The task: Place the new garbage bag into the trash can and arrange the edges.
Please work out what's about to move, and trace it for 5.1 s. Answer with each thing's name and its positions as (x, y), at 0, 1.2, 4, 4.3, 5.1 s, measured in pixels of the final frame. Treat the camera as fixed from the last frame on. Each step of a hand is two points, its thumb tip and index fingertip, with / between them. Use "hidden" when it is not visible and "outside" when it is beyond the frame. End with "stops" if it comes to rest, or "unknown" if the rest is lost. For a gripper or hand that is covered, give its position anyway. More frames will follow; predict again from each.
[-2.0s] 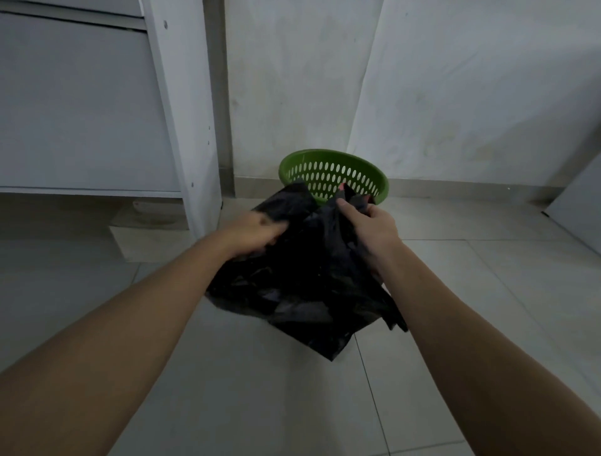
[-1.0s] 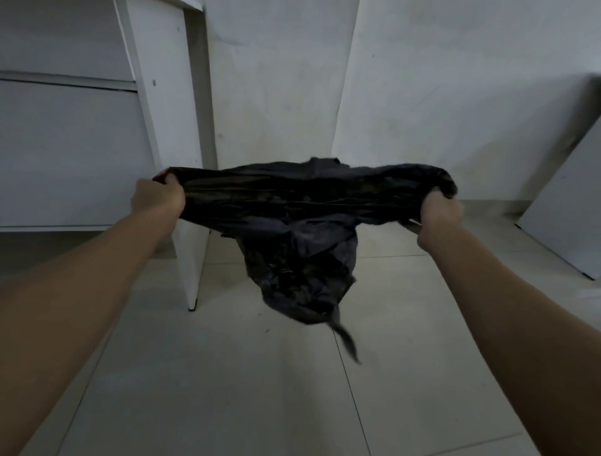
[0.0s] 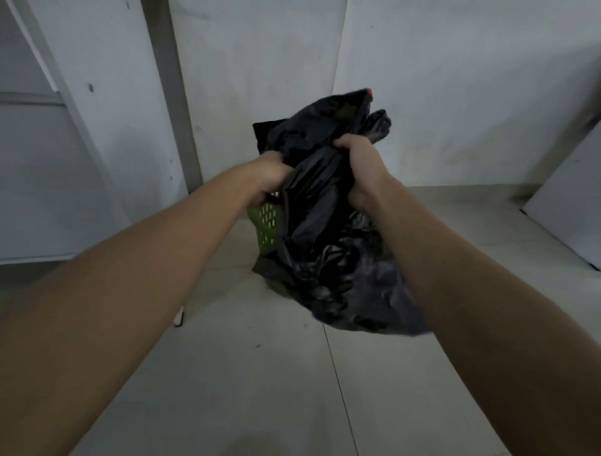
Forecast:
black garbage bag: (329, 221) (321, 166) (300, 215) (300, 209) (309, 221)
left hand: (310, 175)/(307, 171) (282, 204)/(277, 205) (252, 180)/(246, 194) (242, 206)/(239, 216) (289, 272)/(281, 267)
right hand: (330, 146)/(320, 147) (346, 159)/(332, 155) (340, 178)/(345, 199) (362, 205)/(363, 212) (347, 268)/(346, 266)

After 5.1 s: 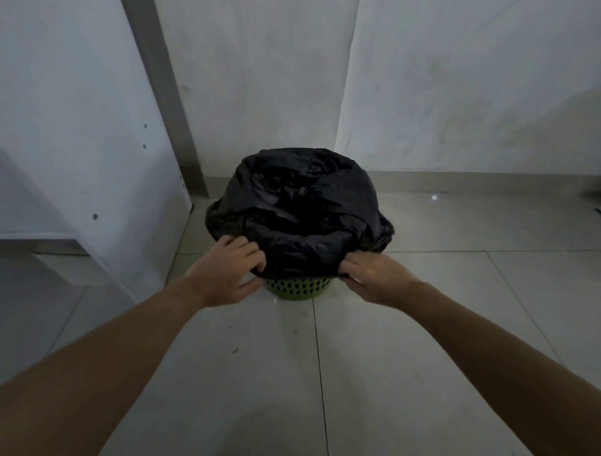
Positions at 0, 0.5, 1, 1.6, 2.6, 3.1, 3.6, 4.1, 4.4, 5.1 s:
black garbage bag: (299, 212) (301, 216) (303, 214) (304, 213) (304, 219) (314, 206) (316, 196) (312, 212) (308, 222) (314, 216)
left hand: (264, 277)/(256, 269) (287, 200)/(295, 198) (287, 217)/(279, 216) (296, 214)/(288, 215) (292, 241)/(286, 241) (297, 197)/(292, 189) (273, 191)/(272, 164) (260, 154)/(266, 164) (262, 174)/(263, 188) (241, 191)/(252, 199)
right hand: (343, 277)/(343, 273) (330, 196)/(311, 186) (331, 225)/(335, 227) (317, 234)/(316, 237) (322, 239)/(316, 236) (340, 204)/(334, 204) (362, 183)/(362, 170) (362, 173)/(354, 196) (372, 202)/(371, 207) (374, 210)/(366, 217)

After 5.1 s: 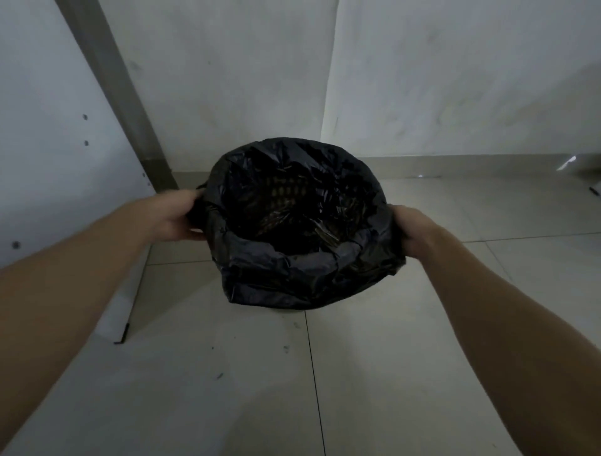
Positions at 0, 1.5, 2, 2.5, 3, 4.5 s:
black garbage bag: (302, 221) (286, 201) (291, 200) (282, 197) (277, 196) (279, 193)
green perforated trash can: (300, 230) (283, 269) (288, 275) (283, 280) (276, 276) (276, 276)
left hand: (213, 196)/(226, 205) (192, 191)/(194, 202) (226, 206)/(222, 213) (246, 238)/(218, 212) (242, 234)/(248, 238) (264, 236)/(268, 245)
right hand: (371, 210)/(362, 218) (346, 226)/(342, 228) (350, 223)/(355, 220) (324, 246)/(321, 241) (295, 252)/(296, 243) (281, 249)/(277, 251)

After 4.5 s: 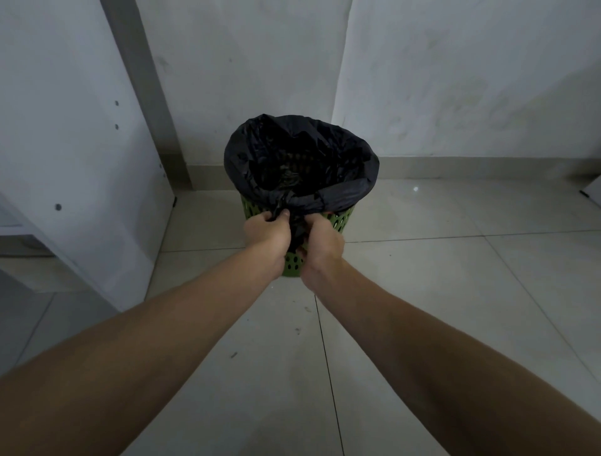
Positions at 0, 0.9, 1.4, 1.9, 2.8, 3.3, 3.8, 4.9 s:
black garbage bag: (300, 169) (301, 168) (303, 168) (308, 168) stops
left hand: (285, 210)/(288, 219) (284, 214)/(282, 216) (297, 193)/(288, 212) (305, 224)/(307, 223) (311, 190)/(301, 209) (311, 188)/(295, 205) (318, 192)/(308, 215) (303, 211)/(303, 218)
right hand: (301, 222)/(298, 222) (289, 218)/(284, 225) (302, 219)/(304, 238) (316, 218)/(314, 231) (304, 229)/(301, 227) (303, 209)/(314, 217) (314, 225)/(307, 204) (303, 222)/(313, 225)

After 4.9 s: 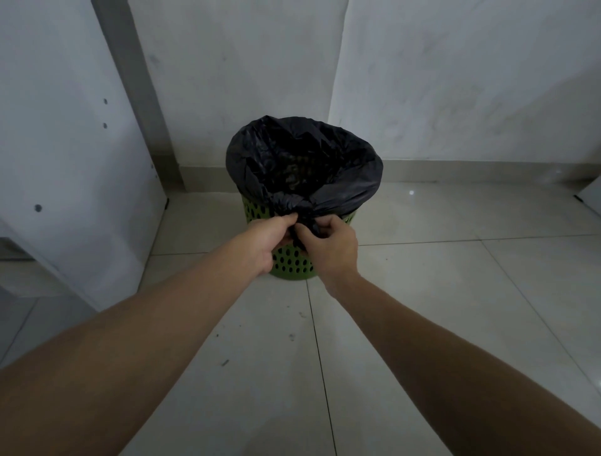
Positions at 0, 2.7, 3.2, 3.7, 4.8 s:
black garbage bag: (303, 169) (305, 160) (314, 163) (311, 168) (306, 187)
green perforated trash can: (295, 246) (309, 232) (307, 239) (308, 232) (304, 239)
left hand: (297, 214)/(297, 222) (310, 196)/(302, 203) (291, 200)/(286, 204) (275, 189)/(232, 162) (296, 173)/(288, 167)
right hand: (296, 225)/(307, 229) (327, 184)/(365, 191) (313, 228)/(301, 199) (322, 236)/(326, 224) (326, 176)/(319, 165)

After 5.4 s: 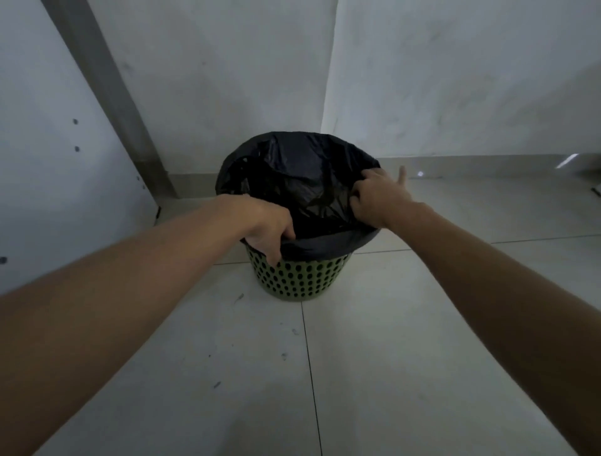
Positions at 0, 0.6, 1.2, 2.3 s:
black garbage bag: (300, 193) (275, 192) (270, 206) (252, 169)
green perforated trash can: (299, 263) (280, 268) (272, 280) (259, 238)
left hand: (279, 258)/(291, 248) (246, 214)/(213, 223) (205, 220)/(184, 203) (205, 182)/(224, 204)
right hand: (353, 197)/(357, 199) (318, 219)/(323, 220) (308, 230)/(302, 220) (313, 176)/(304, 194)

